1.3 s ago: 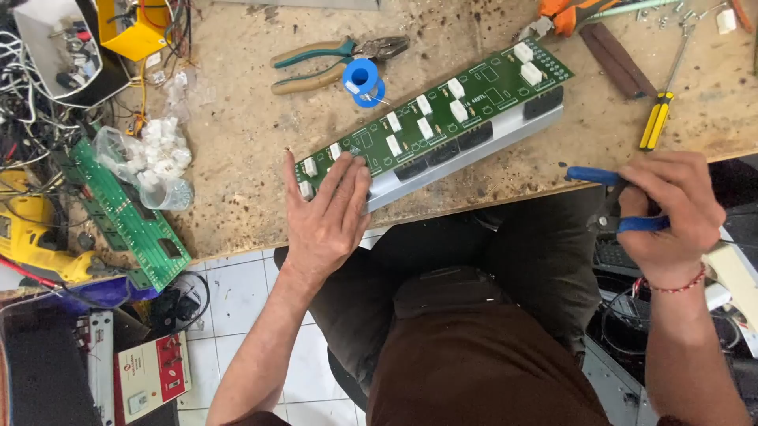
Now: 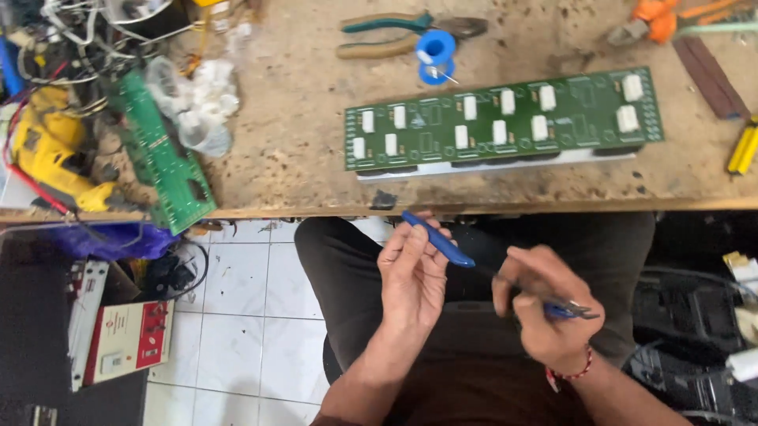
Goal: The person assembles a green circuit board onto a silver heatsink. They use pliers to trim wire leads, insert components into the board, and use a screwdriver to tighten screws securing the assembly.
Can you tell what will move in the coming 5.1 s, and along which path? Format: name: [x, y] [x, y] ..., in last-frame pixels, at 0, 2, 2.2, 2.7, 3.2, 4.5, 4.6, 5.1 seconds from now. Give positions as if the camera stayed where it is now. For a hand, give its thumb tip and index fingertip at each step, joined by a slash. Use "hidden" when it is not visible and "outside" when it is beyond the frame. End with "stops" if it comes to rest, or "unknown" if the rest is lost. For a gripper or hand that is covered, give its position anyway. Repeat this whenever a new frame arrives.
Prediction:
blue-handled flush cutters: [509, 282] [555, 281] [554, 251] [600, 231] [609, 246] [740, 128] [730, 86] [689, 83]
short thin wire lead: hidden hidden hidden hidden hidden [478, 229] [477, 232] [457, 238]
right hand: [524, 295]/[515, 249] [532, 278]/[527, 284] [546, 255]/[538, 274] [563, 254]/[548, 217] [585, 253]/[583, 249] [709, 131]/[741, 116] [691, 95]/[739, 83] [647, 94]/[702, 69]

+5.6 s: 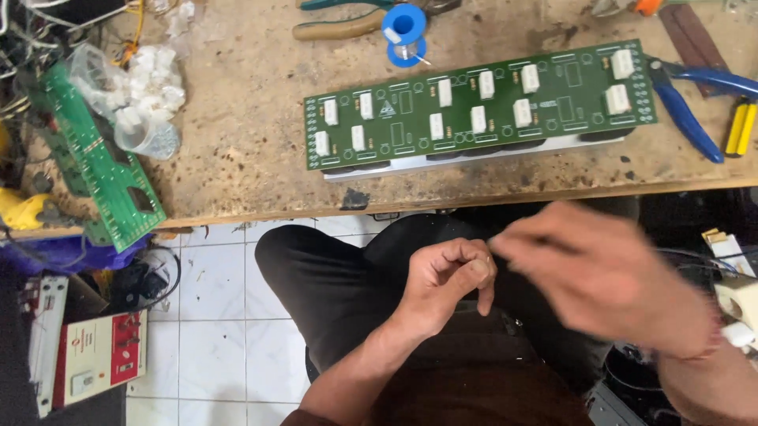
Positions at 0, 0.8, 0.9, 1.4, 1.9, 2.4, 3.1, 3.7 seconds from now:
green circuit board on silver heatsink: [478, 111] [478, 111] [478, 111] [478, 111] [478, 111] [475, 102] [476, 81] [482, 68]
left hand: [485, 263]/[484, 280] [477, 259]/[482, 267] [468, 259]/[473, 266] [328, 198]/[266, 159] [348, 178]/[289, 144] [339, 164]/[283, 140] [333, 124]/[271, 102] [319, 112]/[281, 101]
right hand: [528, 251]/[508, 240] [492, 258]/[493, 260] [490, 252]/[490, 255] [652, 155]/[644, 161] [632, 138]/[639, 128] [628, 114]/[640, 119] [644, 68]/[659, 44] [645, 58]/[649, 32]

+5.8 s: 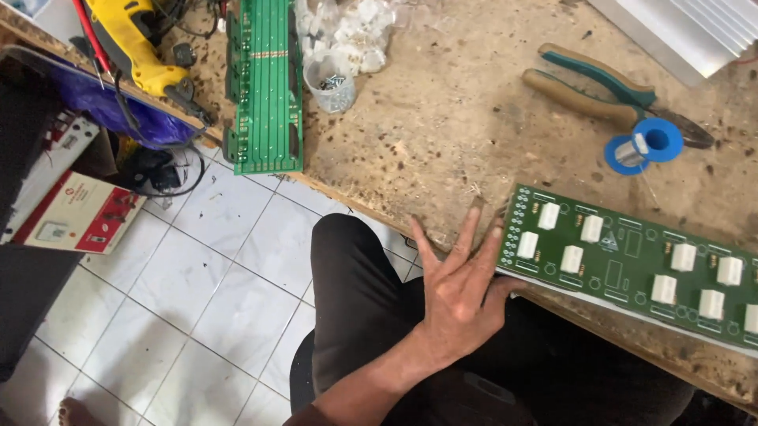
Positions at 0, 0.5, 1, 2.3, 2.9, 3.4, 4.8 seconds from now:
short thin wire lead: hidden hidden hidden [489, 206] [567, 302] [582, 258] [643, 399]
left hand: [529, 274]/[498, 226] [438, 193]/[453, 164] [469, 184]/[514, 153] [486, 186]/[485, 134] [549, 275]/[549, 164] [459, 186]/[473, 142] [633, 401]/[647, 377]

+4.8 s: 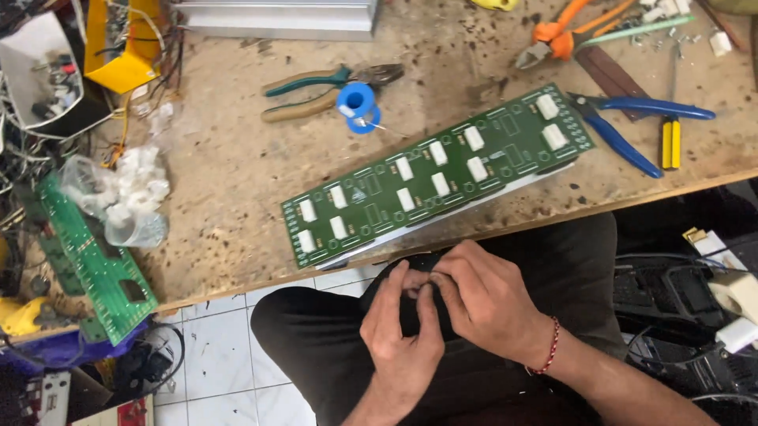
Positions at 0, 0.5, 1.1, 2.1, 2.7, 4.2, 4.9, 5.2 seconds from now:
green circuit board on silver heatsink: [438, 178] [438, 178] [438, 178] [439, 182] [434, 166] [429, 156] stops
short thin wire lead: [429, 277] [499, 263] [505, 259] [574, 187] [583, 146] [577, 165] [566, 162] [568, 163]
left hand: [423, 284]/[406, 264] [490, 266]/[474, 238] [496, 261]/[480, 234] [356, 264]/[283, 268] [331, 242]/[258, 242] [321, 229]/[258, 220] [324, 203]/[282, 177] [391, 196]/[327, 151]
right hand: [437, 271]/[440, 277] [508, 261]/[501, 267] [515, 261]/[510, 259] [584, 192]/[583, 192] [599, 149]/[599, 145] [590, 170]/[595, 166] [577, 169]/[583, 169] [576, 169]/[586, 167]

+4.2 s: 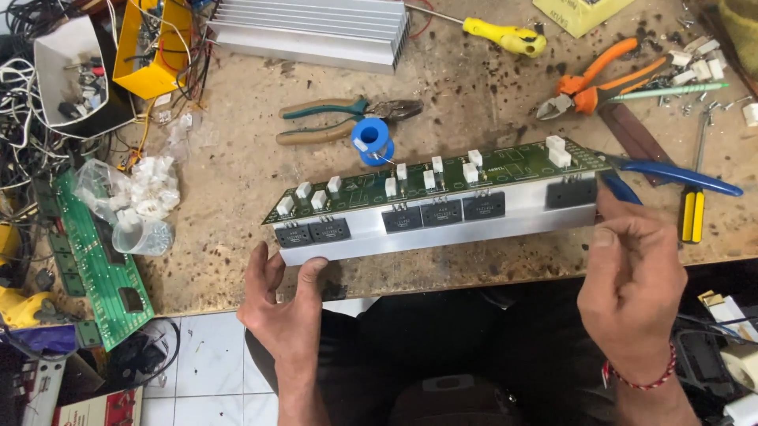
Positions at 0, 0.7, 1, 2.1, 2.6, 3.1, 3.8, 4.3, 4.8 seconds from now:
green circuit board on silver heatsink: [438, 201] [435, 196] [437, 199] [423, 208] [395, 218] [407, 213] stops
left hand: [322, 261]/[260, 245] [327, 237]/[286, 214] [395, 240]/[334, 190] [431, 242]/[349, 193] [416, 256]/[347, 211] [427, 250]/[352, 209] [430, 251]/[355, 210] [433, 250]/[357, 208] [429, 248]/[365, 203]
right hand: [604, 236]/[610, 231] [590, 234]/[597, 233] [589, 234]/[600, 233] [467, 196]/[468, 190] [381, 207]/[382, 199] [387, 203]/[395, 196] [388, 199]/[398, 199] stops

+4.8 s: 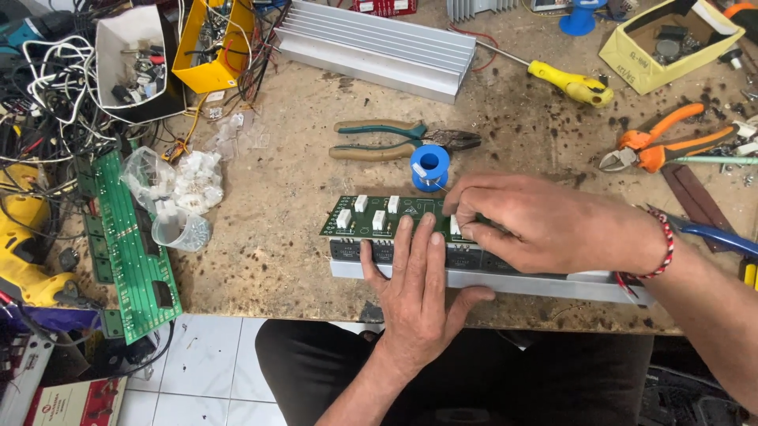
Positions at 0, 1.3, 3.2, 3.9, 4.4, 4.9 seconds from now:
green circuit board on silver heatsink: [486, 248] [509, 246] [508, 242] [493, 235] [493, 234] [485, 235]
yellow and black screwdriver: [751, 270] [751, 270] outside [596, 330] [597, 336] [577, 292]
left hand: [496, 290]/[438, 235] [483, 288]/[458, 225] [465, 284]/[455, 226] [462, 280]/[448, 215] [471, 264]/[447, 214] [462, 269]/[441, 213]
right hand: [462, 231]/[465, 236] [616, 302]/[620, 307] outside [651, 390]/[587, 315] [660, 371]/[591, 349] [616, 278]/[580, 312]

